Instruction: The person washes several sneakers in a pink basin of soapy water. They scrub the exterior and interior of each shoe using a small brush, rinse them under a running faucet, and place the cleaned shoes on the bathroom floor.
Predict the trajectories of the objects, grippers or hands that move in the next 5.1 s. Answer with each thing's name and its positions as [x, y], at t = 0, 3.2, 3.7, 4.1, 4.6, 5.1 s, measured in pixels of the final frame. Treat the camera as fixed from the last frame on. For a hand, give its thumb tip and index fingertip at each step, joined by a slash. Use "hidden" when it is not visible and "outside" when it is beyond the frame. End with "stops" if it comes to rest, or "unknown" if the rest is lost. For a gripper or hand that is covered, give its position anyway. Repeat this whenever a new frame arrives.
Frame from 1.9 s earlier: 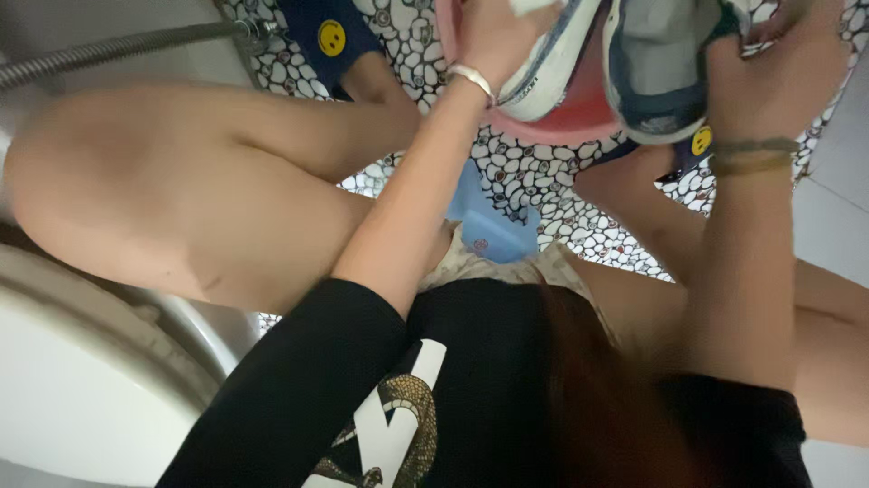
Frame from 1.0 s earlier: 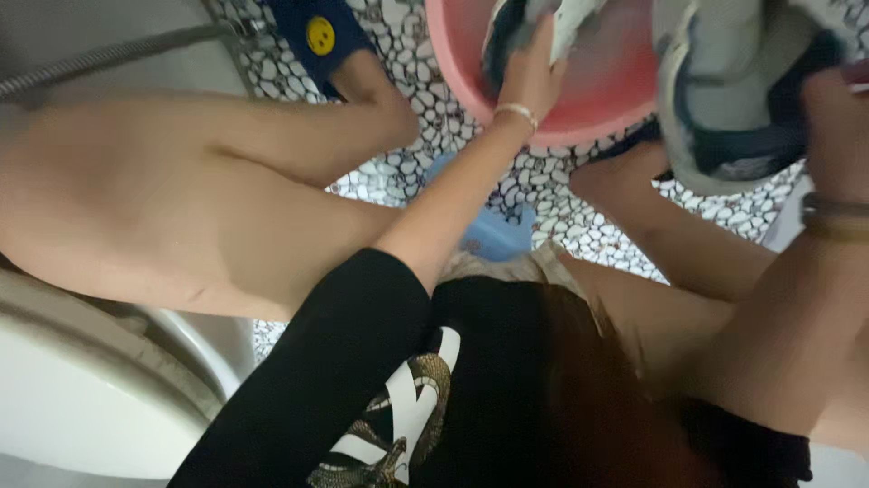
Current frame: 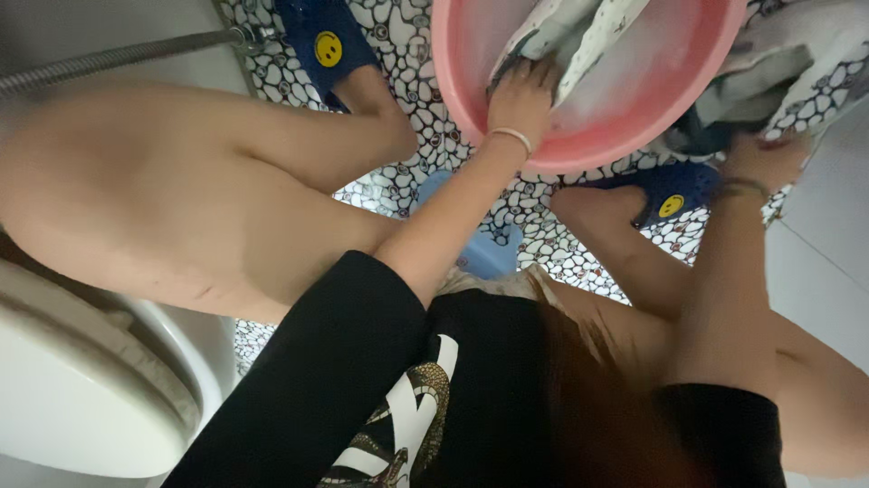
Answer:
white and navy sneaker: [774, 75] [758, 118] stops
white and navy sneaker: [570, 34] hidden hidden hidden [537, 52] [570, 45]
pale green toothbrush: hidden [587, 141] [581, 160] [641, 121] [593, 97] [593, 72]
right hand: [750, 133]/[770, 141] [589, 163]/[604, 152] [575, 193]/[594, 172] [620, 140]/[619, 146] [554, 87]/[585, 79] [524, 86]/[567, 74]

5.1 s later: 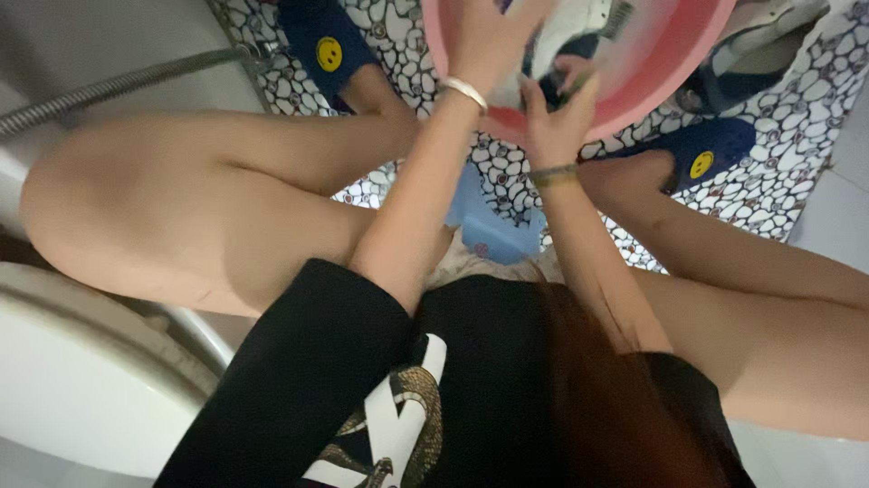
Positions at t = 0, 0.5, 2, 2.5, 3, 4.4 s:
white and navy sneaker: [570, 34] [598, 24] [613, 18] [610, 11] [618, 6] outside
pale green toothbrush: [597, 57] [630, 61] hidden hidden hidden hidden
right hand: [528, 81]/[570, 63] [555, 94]/[593, 79] [650, 14]/[660, 5] outside [647, 1]/[650, 2] unknown

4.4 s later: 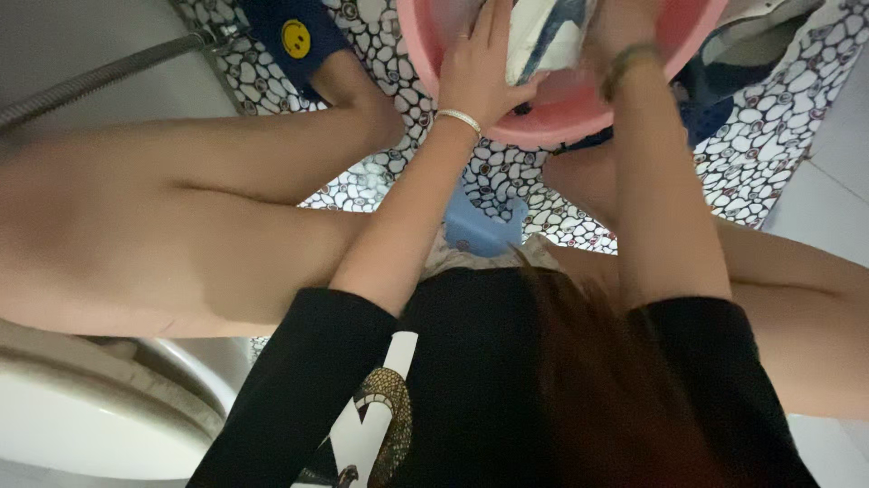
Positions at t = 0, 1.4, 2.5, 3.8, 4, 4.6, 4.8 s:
white and navy sneaker: [550, 30] [524, 33] [562, 43] [549, 5] [555, 12] [555, 3] [563, 9]
pale green toothbrush: hidden hidden [560, 62] [674, 104] [642, 56] [587, 38] [613, 40]
left hand: [542, 76]/outside [504, 90]/outside [500, 102]/[501, 48] [527, 10]/[536, 21] [540, 19]/[554, 23] [508, 31]/outside [512, 11]/[521, 5]

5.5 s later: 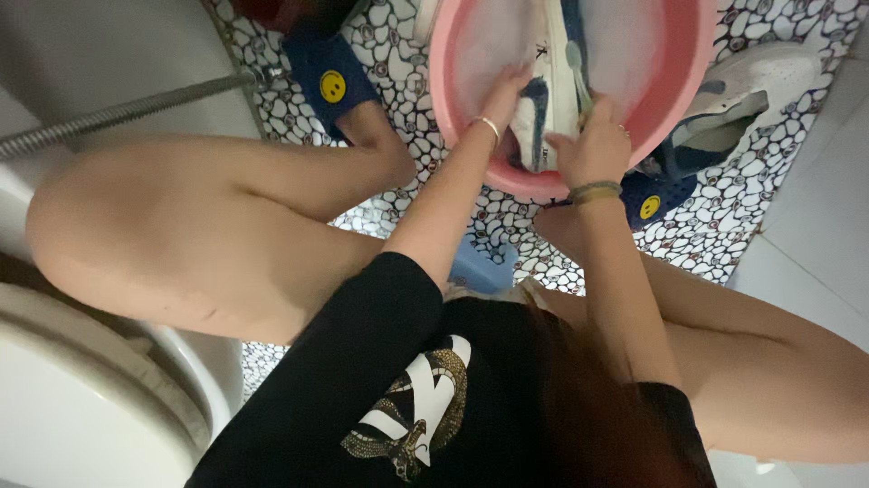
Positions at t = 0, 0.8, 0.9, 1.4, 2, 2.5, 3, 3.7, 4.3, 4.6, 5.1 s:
white and navy sneaker: [554, 79] [567, 61] [568, 61] [551, 43] [554, 65] [566, 68] [570, 76] [576, 82] [578, 87] [588, 94] [589, 80]
pale green toothbrush: [584, 92] [658, 66] [657, 59] [642, 42] [630, 68] [557, 138] [605, 117] [594, 110] [617, 114] [586, 133] [621, 107]
left hand: [550, 40]/[543, 30] [595, 141]/[590, 112] [589, 134]/[585, 117] [555, 28]/[560, 50] [559, 69]/[560, 42] [522, 53]/[560, 34] [553, 59]/[578, 38] [559, 60]/[588, 41] [560, 66]/[585, 47] [563, 66]/[589, 52] [561, 59]/[590, 37]
right hand: [547, 138]/[590, 99] [599, 94]/[631, 70] [590, 96]/[629, 66] [583, 82]/[617, 61] [592, 108]/[630, 91] [568, 142]/[572, 148] [594, 142]/[591, 150] [596, 138]/[595, 141] [615, 131]/[613, 142] [600, 152]/[590, 142] [603, 136]/[600, 138]

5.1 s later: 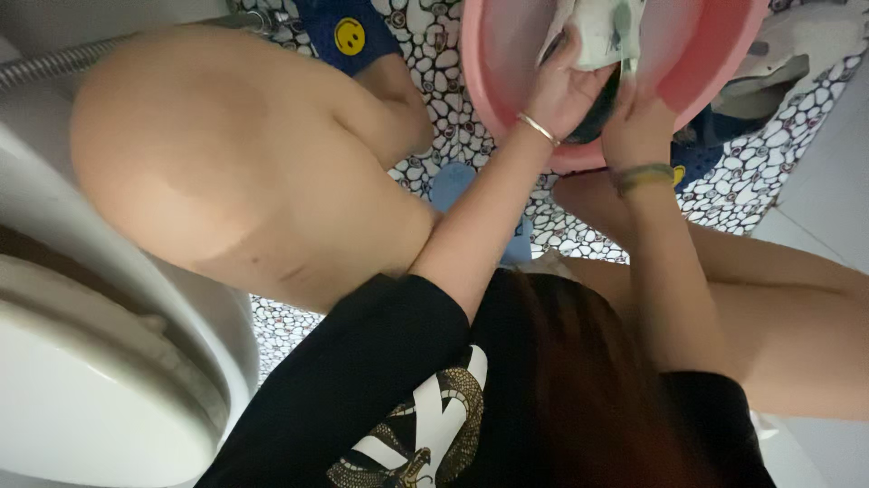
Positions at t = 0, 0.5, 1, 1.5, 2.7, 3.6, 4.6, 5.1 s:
white and navy sneaker: [595, 34] [571, 29] [568, 41] [559, 36] [558, 75] [562, 43] [581, 14] [578, 26]
pale green toothbrush: [627, 65] [608, 21] outside hidden [653, 69] [593, 53] [637, 41] [612, 43]
left hand: [566, 10]/outside [571, 2]/outside [561, 28]/[566, 18] [593, 34]/[597, 16] [559, 30]/[579, 29] [536, 30]/outside [596, 24]/outside [573, 12]/[550, 7]
right hand: [607, 98]/[604, 100] [619, 20]/[627, 41] [619, 6]/[620, 20] outside [583, 83]/[617, 62] [519, 78]/[563, 65] [574, 37]/[586, 44] [541, 62]/[577, 69]

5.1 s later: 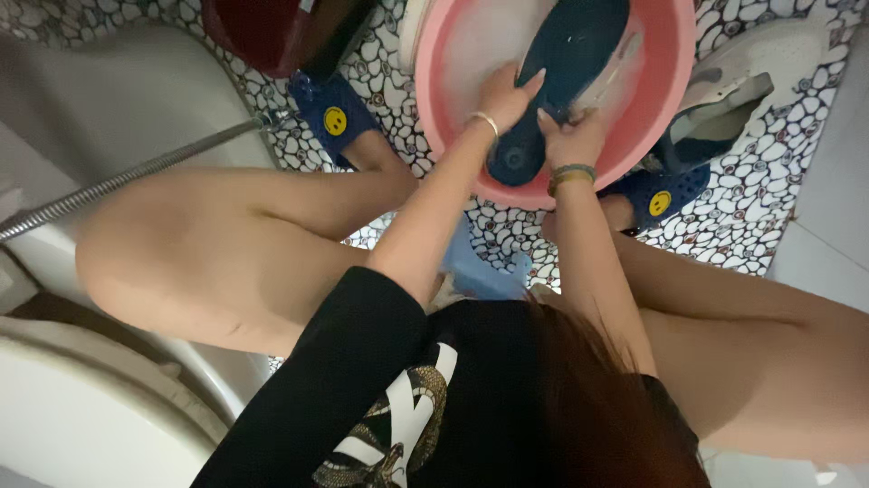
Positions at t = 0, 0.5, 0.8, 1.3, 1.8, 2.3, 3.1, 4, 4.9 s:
white and navy sneaker: [563, 75] [548, 88] [546, 85] [553, 74] [557, 73] [573, 53] [578, 48] [550, 62] outside
pale green toothbrush: [600, 84] [573, 87] [563, 80] [579, 84] [575, 69] [607, 92] hidden hidden hidden
left hand: [554, 65]/[535, 61] [530, 87]/[509, 86] [529, 77]/[508, 73] [503, 61]/[521, 70] [500, 66]/[525, 67] [567, 126]/[528, 45] [562, 80]/outside [503, 91]/outside [573, 121]/[569, 57]
right hand: [535, 109]/[570, 110] [523, 126]/[551, 125] [516, 117]/[547, 106] [574, 107]/[580, 100] [583, 88]/[601, 101] [605, 106]/[612, 124] [663, 63]/[658, 51] [572, 59]/outside outside

